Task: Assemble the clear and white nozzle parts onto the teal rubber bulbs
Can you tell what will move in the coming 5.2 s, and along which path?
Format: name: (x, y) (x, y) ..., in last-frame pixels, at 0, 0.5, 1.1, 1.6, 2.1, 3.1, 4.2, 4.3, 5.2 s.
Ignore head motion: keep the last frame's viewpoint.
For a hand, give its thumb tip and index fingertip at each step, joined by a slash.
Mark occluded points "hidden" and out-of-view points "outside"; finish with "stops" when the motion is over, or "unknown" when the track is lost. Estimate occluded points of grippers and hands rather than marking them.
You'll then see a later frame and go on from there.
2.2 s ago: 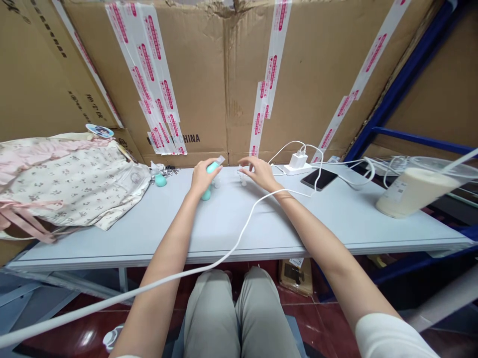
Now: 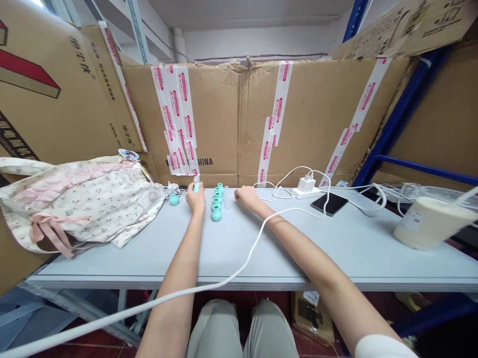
teal rubber bulb: (196, 187) (198, 188) (200, 186) (228, 188) (228, 187) (194, 183) (198, 182) (204, 182) (216, 223)
clear plastic nozzle: (196, 179) (198, 179) (200, 178) (234, 186) (234, 184) (227, 202) (226, 207) hidden hidden
left hand: (201, 183)/(199, 183) (201, 182)/(201, 184) (205, 181)/(203, 179) (231, 190)/(234, 180) (231, 188)/(231, 179) (199, 179)/(196, 177) (205, 179)/(203, 177) (211, 179)/(210, 176) (184, 186)/(168, 181)
right hand: (240, 199)/(238, 199) (239, 201)/(237, 202) (239, 190)/(237, 190) (232, 186)/(232, 185) (233, 184)/(233, 180) (229, 204)/(228, 201) (224, 205)/(223, 196) (225, 199)/(223, 192) (210, 218)/(211, 214)

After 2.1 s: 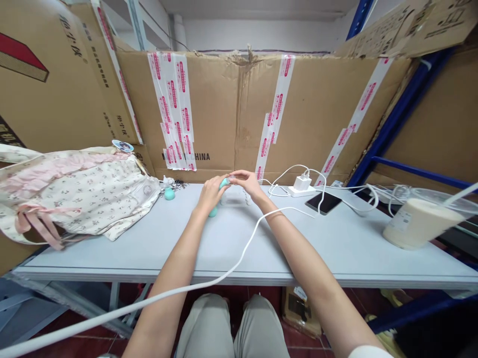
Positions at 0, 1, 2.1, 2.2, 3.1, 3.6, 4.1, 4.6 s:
teal rubber bulb: (223, 183) (189, 178) (193, 177) (199, 177) (210, 219) stops
teal rubber bulb: (169, 194) (169, 194) (169, 194) (169, 194) (169, 192) (170, 191) (187, 174) (228, 175)
clear plastic nozzle: (229, 180) (222, 198) (221, 203) hidden hidden hidden (223, 204) (223, 204)
clear plastic nozzle: (167, 184) (167, 184) (167, 184) (167, 184) (167, 184) (167, 184) (189, 166) (237, 174)
small white nozzle tip: (165, 179) (165, 179) (165, 179) (165, 179) (165, 179) (164, 178) (191, 161) (241, 174)
left hand: (226, 184)/(227, 175) (195, 174)/(192, 172) (201, 174)/(199, 172) (207, 174)/(205, 171) (179, 180)/(162, 175) (176, 191)/(164, 187) (191, 177)/(191, 171) (227, 178)/(229, 169)
right hand: (228, 180)/(229, 176) (224, 200)/(223, 197) (219, 201)/(218, 192) (220, 194)/(219, 188) (205, 214)/(205, 210) (208, 216)/(207, 213) (217, 188)/(216, 169) (239, 175)/(238, 169)

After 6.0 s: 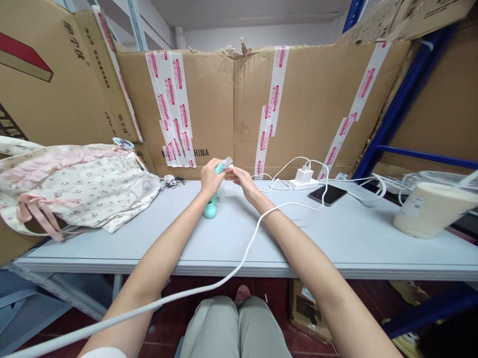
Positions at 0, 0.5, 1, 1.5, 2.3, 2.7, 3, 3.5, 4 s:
right hand: (232, 169)/(226, 171) (232, 167)/(231, 167) (231, 168)/(234, 168) (234, 166)/(232, 165) (235, 166)/(234, 167) (235, 166)/(235, 167) (234, 165)/(234, 162) (234, 165)/(234, 165) (237, 165)/(238, 167)

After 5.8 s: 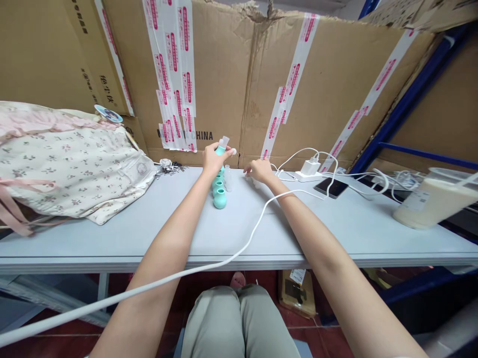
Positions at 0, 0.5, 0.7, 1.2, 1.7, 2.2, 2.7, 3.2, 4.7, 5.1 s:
teal rubber bulb: (220, 150) (228, 156) (228, 155) (222, 154) (222, 155) (225, 156) (248, 165) (253, 168) hidden (249, 166)
clear plastic nozzle: (225, 141) (235, 150) (236, 149) (228, 145) (228, 147) (233, 149) (258, 163) hidden hidden (257, 166)
small white nozzle tip: (234, 151) (240, 160) (241, 161) (243, 166) (264, 185) (262, 188) stops
left hand: (234, 151)/(229, 150) (239, 159)/(237, 158) (240, 159)/(237, 158) (235, 154)/(231, 156) (236, 156)/(231, 157) (239, 158)/(233, 160) (253, 167)/(251, 166) (252, 168)/(249, 168) (247, 173)/(245, 173) (247, 167)/(247, 165)
right hand: (247, 174)/(246, 172) (236, 168)/(234, 158) (235, 169)/(235, 161) (241, 169)/(241, 167) (264, 188)/(263, 187) (263, 188)/(262, 187) (260, 165)/(257, 160) (262, 166)/(265, 166) (262, 173)/(259, 176) (261, 160)/(261, 166)

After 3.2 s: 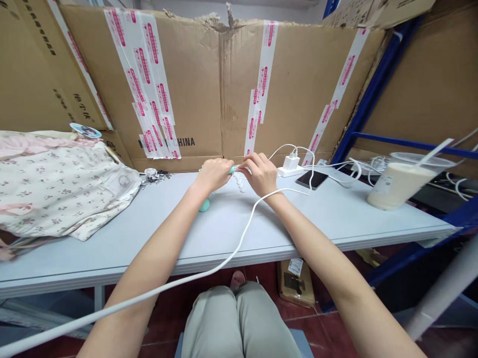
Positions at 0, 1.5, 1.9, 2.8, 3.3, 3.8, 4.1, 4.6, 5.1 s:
teal rubber bulb: (232, 170) hidden (227, 169) (182, 158) (186, 159) (216, 160) (214, 161) (179, 155) (182, 168)
clear plastic nozzle: hidden hidden (234, 168) (184, 151) (191, 151) (210, 157) (222, 160) (221, 169) (214, 192)
left hand: (229, 170)/(228, 170) (226, 175)/(226, 175) (225, 170)/(226, 168) (188, 158)/(185, 159) (194, 157)/(191, 158) (217, 163)/(219, 152) (217, 165)/(213, 162) (185, 153)/(181, 156) unknown
right hand: (236, 168)/(241, 168) (239, 174)/(238, 177) (235, 162)/(238, 167) (226, 183)/(224, 183) (224, 183)/(222, 181) (218, 152)/(217, 156) (219, 159)/(219, 159) (221, 171)/(220, 162) (217, 196)/(212, 189)

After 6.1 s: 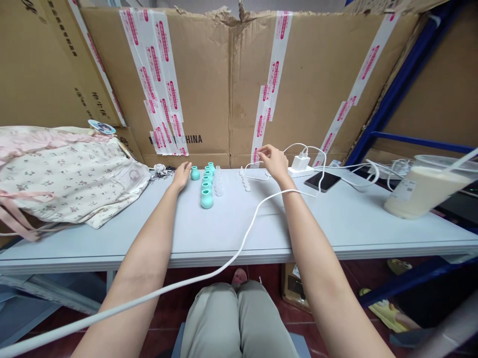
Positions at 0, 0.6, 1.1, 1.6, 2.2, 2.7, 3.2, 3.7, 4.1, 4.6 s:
left hand: (191, 164)/(191, 164) (180, 155)/(176, 152) (182, 155)/(178, 153) (180, 159)/(179, 157) (185, 161)/(185, 161) (188, 162)/(187, 162) (189, 163)/(189, 164) (189, 164)/(189, 165) (190, 163)/(191, 165) (193, 160)/(195, 161)
right hand: (260, 153)/(258, 153) (248, 179)/(251, 178) (258, 179)/(254, 175) (335, 179)/(333, 173) (343, 173)/(342, 167) (336, 178)/(334, 172) (335, 179)/(332, 173) (337, 177)/(333, 176) (293, 224)/(289, 229) (239, 167)/(240, 168)

